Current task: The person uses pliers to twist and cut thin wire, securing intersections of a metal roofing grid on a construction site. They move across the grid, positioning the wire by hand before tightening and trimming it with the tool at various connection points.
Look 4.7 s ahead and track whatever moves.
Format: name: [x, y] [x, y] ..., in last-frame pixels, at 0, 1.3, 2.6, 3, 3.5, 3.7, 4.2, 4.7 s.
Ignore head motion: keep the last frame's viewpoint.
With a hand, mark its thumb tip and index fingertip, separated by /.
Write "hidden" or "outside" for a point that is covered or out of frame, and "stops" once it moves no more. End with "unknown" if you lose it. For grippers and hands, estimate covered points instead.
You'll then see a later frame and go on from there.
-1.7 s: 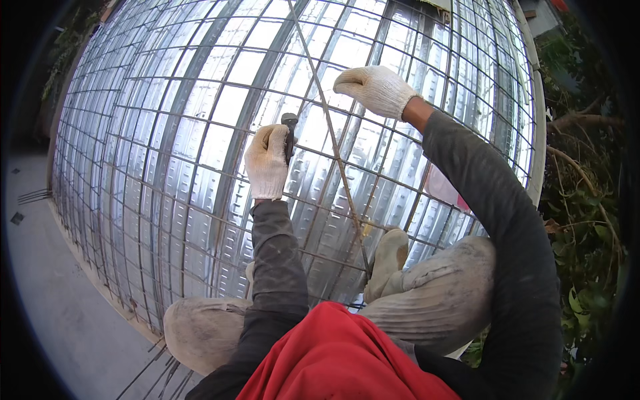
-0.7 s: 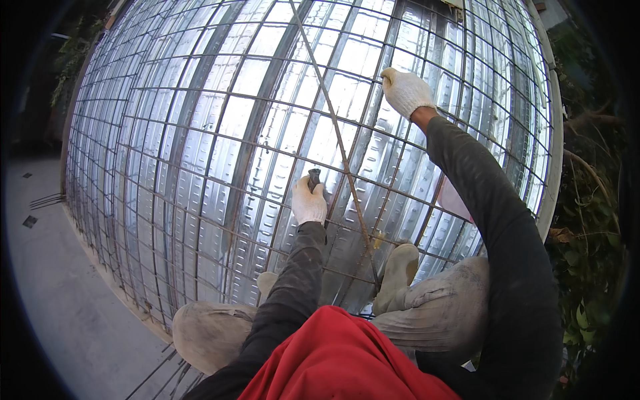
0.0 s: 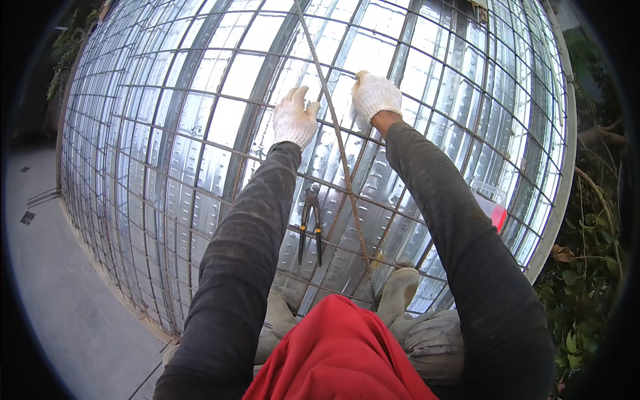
black pliers with yellow-trimmed handles: [311, 216] [242, 344] [82, 336] hidden hidden hidden hidden hidden
left hand: [317, 105]/[307, 90] [242, 358]/[235, 347] [99, 349]/[104, 351] [31, 259]/[37, 265] unknown
right hand: [360, 85]/[362, 84] [359, 388]/[353, 382] unknown

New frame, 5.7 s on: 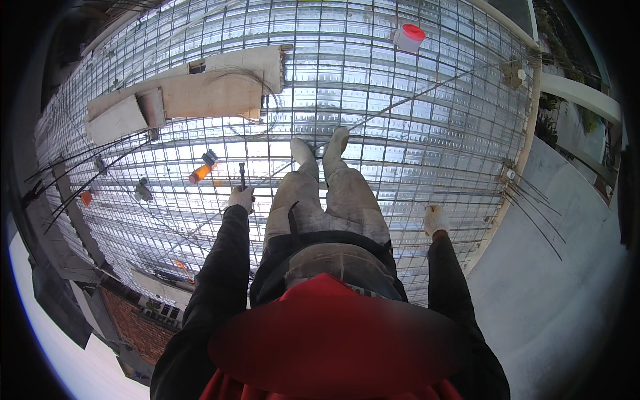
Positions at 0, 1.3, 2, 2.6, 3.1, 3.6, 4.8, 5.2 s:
black pliers with yellow-trimmed handles: [242, 181] [256, 118] [262, 110] [357, 100] [356, 104] [356, 96] stops
left hand: [252, 185]/[251, 189] [256, 130]/[251, 133] [255, 123]/[248, 126] [340, 102]/[342, 98] [341, 106]/[344, 97] [363, 111]/[364, 109] [376, 119]/[376, 116] [366, 115]/[374, 111]
right hand: [428, 207]/[429, 209] [406, 214]/[404, 215] [401, 189]/[398, 191] [379, 149]/[378, 150] [376, 140]/[375, 139] [376, 135]/[374, 133] [372, 124]/[368, 122] [370, 127]/[366, 125]

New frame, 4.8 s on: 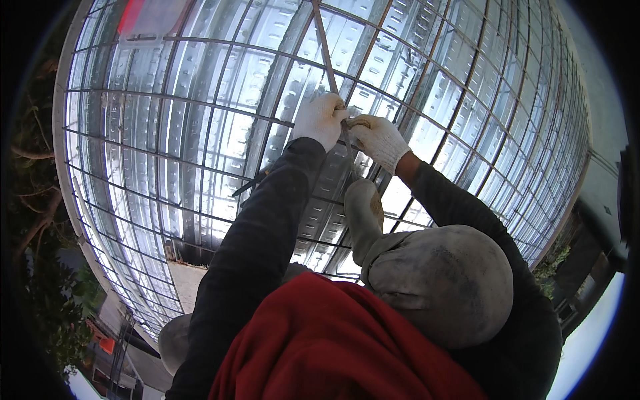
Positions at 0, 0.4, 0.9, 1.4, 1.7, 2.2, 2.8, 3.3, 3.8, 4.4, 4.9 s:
black pliers with yellow-trimmed handles: [256, 181] [256, 181] [256, 181] [256, 181] [256, 181] [266, 175] [275, 171] [50, 103] [502, 121] [365, 123] [338, 115]
thin tie wire: [344, 120] [346, 136] [345, 121] [360, 136] [350, 167] [346, 150] hidden hidden hidden [360, 127] [358, 134]
left hand: [345, 112]/[337, 107] [330, 135]/[323, 110] [342, 122]/[342, 120] [342, 117]/[339, 110] [351, 131]/[342, 115] [336, 117]/[344, 110] [268, 194]/[271, 190] [128, 159]/[116, 130] [433, 129]/[425, 106] [383, 152]/[378, 153] [401, 145]/[400, 144]
right hand: [357, 129]/[348, 128] [362, 141]/[355, 142] [354, 119]/[353, 117] [339, 145]/[344, 137] [323, 199]/[330, 192] [289, 182]/[287, 172] [293, 199]/[280, 149] unknown

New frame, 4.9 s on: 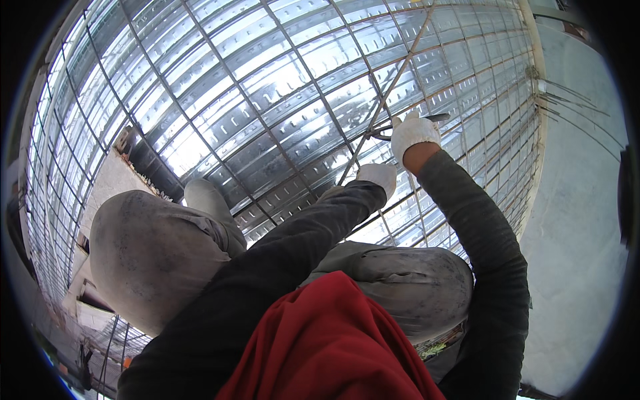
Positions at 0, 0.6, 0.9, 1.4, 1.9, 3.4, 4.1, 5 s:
black pliers with yellow-trimmed handles: [392, 129] [390, 135] [390, 139] [399, 135] [397, 165] [400, 156] [390, 157] [353, 226]
left hand: [389, 179]/[386, 179] [405, 180]/[400, 180] [418, 189]/[416, 188] [414, 171]/[419, 179] [390, 134]/[396, 143] [379, 126]/[388, 131] [393, 157]/[361, 161] [359, 208]/[363, 214]
right hand: [398, 136]/[401, 122] [404, 145]/[408, 126] [405, 150]/[411, 133] [416, 132]/[419, 130] [394, 183]/[396, 183] [423, 167]/[425, 163] [397, 188]/[403, 195] [370, 272]/[371, 271]

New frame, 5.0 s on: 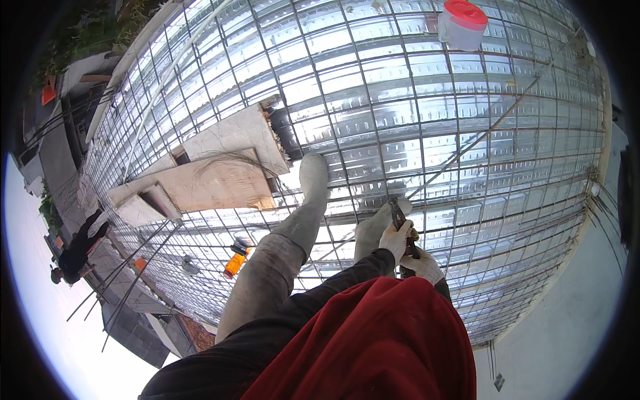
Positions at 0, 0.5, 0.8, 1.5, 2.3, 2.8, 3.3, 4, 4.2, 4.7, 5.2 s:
black pliers with yellow-trimmed handles: [403, 228] [168, 283] [133, 381] outside [416, 389] [421, 391] [366, 170] [337, 125] [340, 163] [300, 365] outside
left hand: [411, 220]/[411, 224] [198, 325]/[222, 295] [116, 370]/[127, 371] outside outside [372, 393]/[377, 384] [426, 355]/[425, 351] [410, 329]/[409, 324] [414, 317]/[416, 310] [316, 374]/[316, 362] outside
right hand: [400, 259]/[400, 259] [216, 356]/[230, 350] outside unknown

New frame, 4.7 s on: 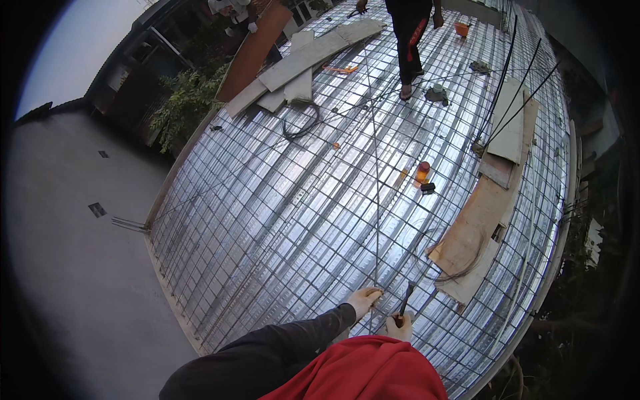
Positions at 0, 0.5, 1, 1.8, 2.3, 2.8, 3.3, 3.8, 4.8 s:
black pliers with yellow-trimmed handles: [403, 306] [387, 285] [399, 284] hidden hidden hidden hidden hidden hidden
thin tie wire: hidden hidden hidden hidden [359, 282] [338, 267] [321, 291] [324, 277] [360, 283]
left hand: [381, 293]/[383, 292] [359, 264]/[370, 262] [392, 290]/[398, 285] [380, 260]/[376, 253] [365, 274]/[373, 264] [334, 287]/[339, 272] [311, 297]/[320, 289] [311, 267]/[320, 261] [356, 267]/[370, 256]
right hand: [391, 318]/[393, 317] [362, 302]/[366, 297] [388, 312]/[393, 309] [310, 372]/[311, 361] [358, 331]/[362, 303] [339, 266]/[346, 236] [324, 282]/[326, 267] [325, 305]/[334, 285] [359, 299]/[361, 286]

